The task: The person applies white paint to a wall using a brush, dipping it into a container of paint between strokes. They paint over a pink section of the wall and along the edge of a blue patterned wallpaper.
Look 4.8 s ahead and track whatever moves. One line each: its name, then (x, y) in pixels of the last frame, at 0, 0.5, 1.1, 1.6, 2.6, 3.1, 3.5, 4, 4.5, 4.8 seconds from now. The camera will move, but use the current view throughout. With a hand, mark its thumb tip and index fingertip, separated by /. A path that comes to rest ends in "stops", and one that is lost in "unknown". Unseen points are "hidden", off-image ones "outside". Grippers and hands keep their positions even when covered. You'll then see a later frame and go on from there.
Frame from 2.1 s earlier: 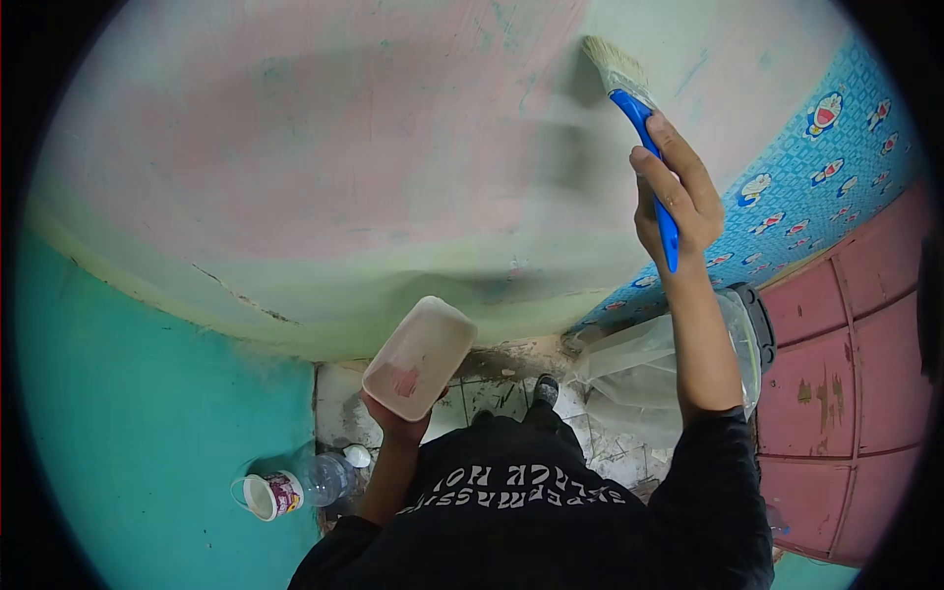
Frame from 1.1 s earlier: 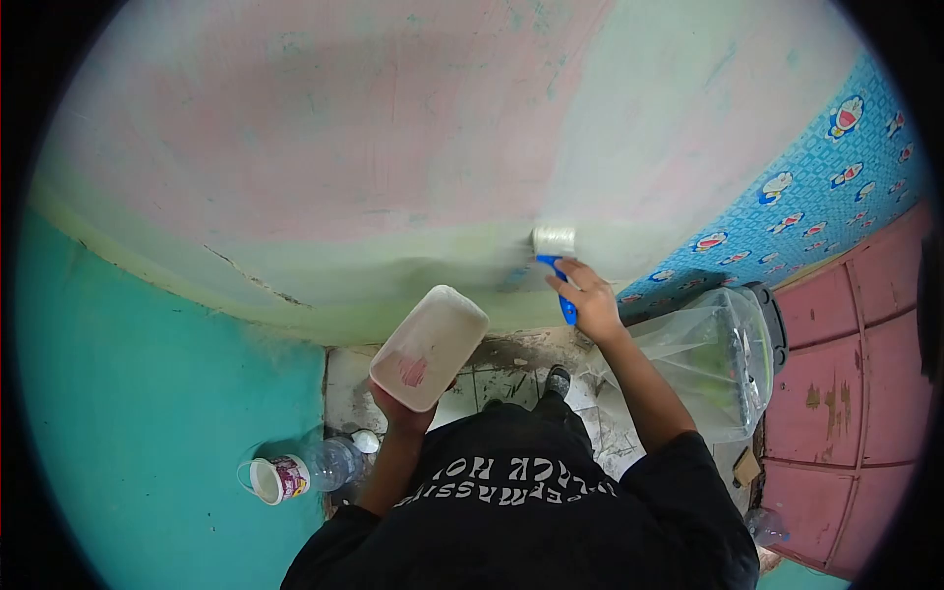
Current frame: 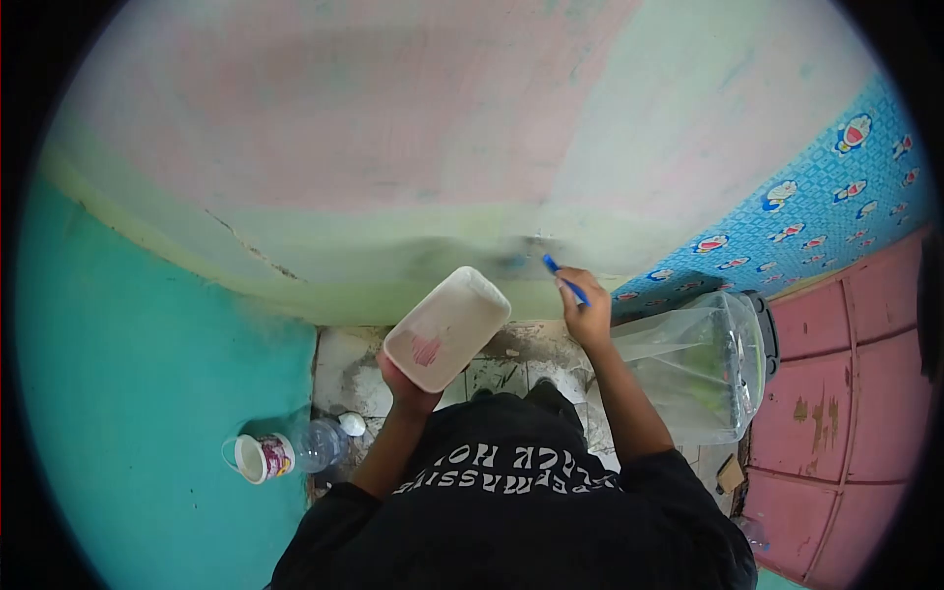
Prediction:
blue-handled paintbrush: (556, 271) (636, 309) (635, 357) (632, 367) hidden (583, 140) hidden outside (605, 106) (630, 52)
rectangular plastic paint tray: (447, 329) (520, 320) (599, 354) (586, 362) (470, 325) (441, 328) (446, 327) (464, 330) (447, 316) (428, 307)
left hand: (384, 338)/(427, 316) (456, 320)/(499, 298) (539, 352)/(570, 324) (525, 368)/(562, 339) (405, 321)/(458, 306) (388, 332)/(431, 311) (383, 315)/(436, 309) (402, 314)/(450, 309) (384, 311)/(436, 300) (366, 305)/(415, 292)
right hand: (563, 283)/(561, 275) (659, 303)/(653, 299) (637, 346)/(636, 345) (638, 355)/(637, 354) unknown

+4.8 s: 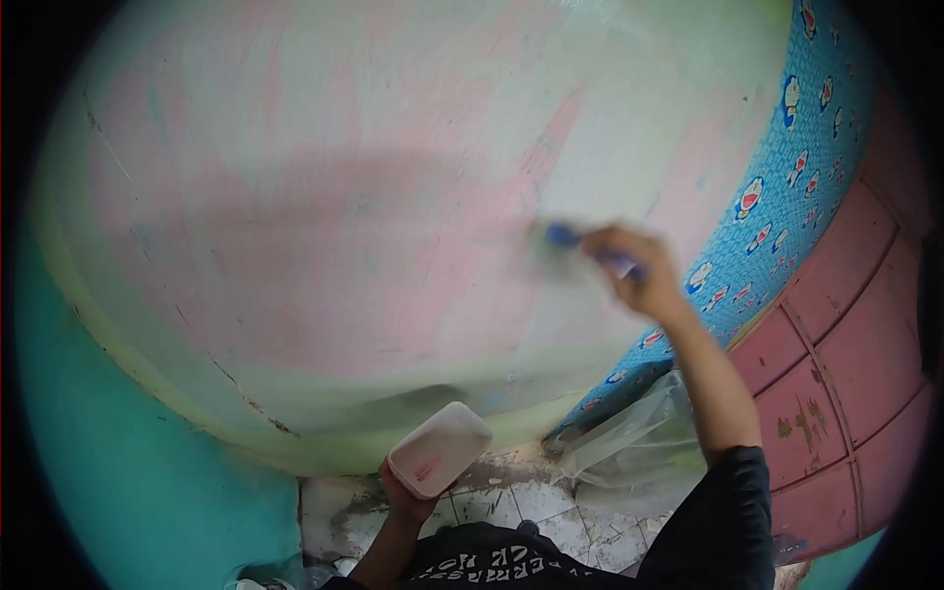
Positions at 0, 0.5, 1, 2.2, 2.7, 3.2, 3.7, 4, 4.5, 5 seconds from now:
blue-handled paintbrush: (580, 243) (499, 380) (590, 232) (522, 369) (505, 396) (537, 329) (514, 363) (538, 333) (506, 387) (537, 339)
rectangular plastic paint tray: (440, 448) (419, 452) (408, 457) (413, 457) (419, 461) (415, 460) (419, 459) (418, 463) stops
left hand: (386, 453)/(424, 438) (365, 458)/(405, 440) (359, 462)/(396, 447) (359, 459)/(398, 445) (362, 463)/(403, 448) (362, 463)/(401, 448) (365, 461)/(404, 446) (363, 462)/(401, 449) (363, 464)/(401, 449) (362, 471)/(401, 456)
right hand: (604, 265)/(591, 244) (507, 400)/(496, 389) (594, 256)/(589, 249) (532, 390)/(522, 379) (511, 415)/(503, 405) (540, 351)/(538, 344) (525, 378)/(519, 371) (540, 354)/(538, 352) (515, 400)/(510, 391) (542, 360)/(542, 359)

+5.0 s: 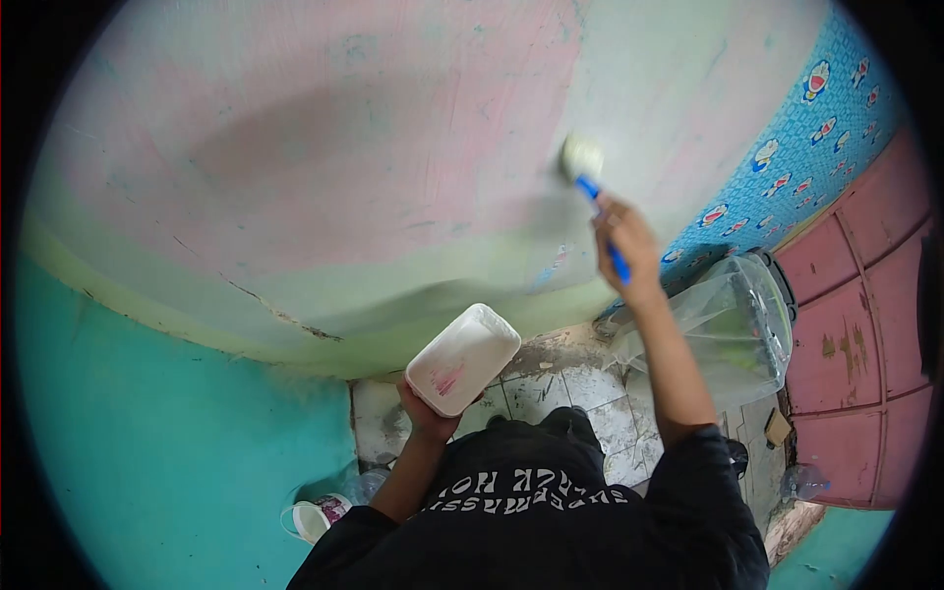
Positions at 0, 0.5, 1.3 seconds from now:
blue-handled paintbrush: (594, 198) (630, 266) (731, 256)
rectangular plastic paint tray: (463, 360) (501, 340) (634, 267)
left hand: (400, 371)/(443, 347) (434, 352)/(479, 326) (574, 271)/(613, 245)
right hand: (601, 225)/(602, 223) (634, 273)/(640, 269) (743, 253)/(757, 240)

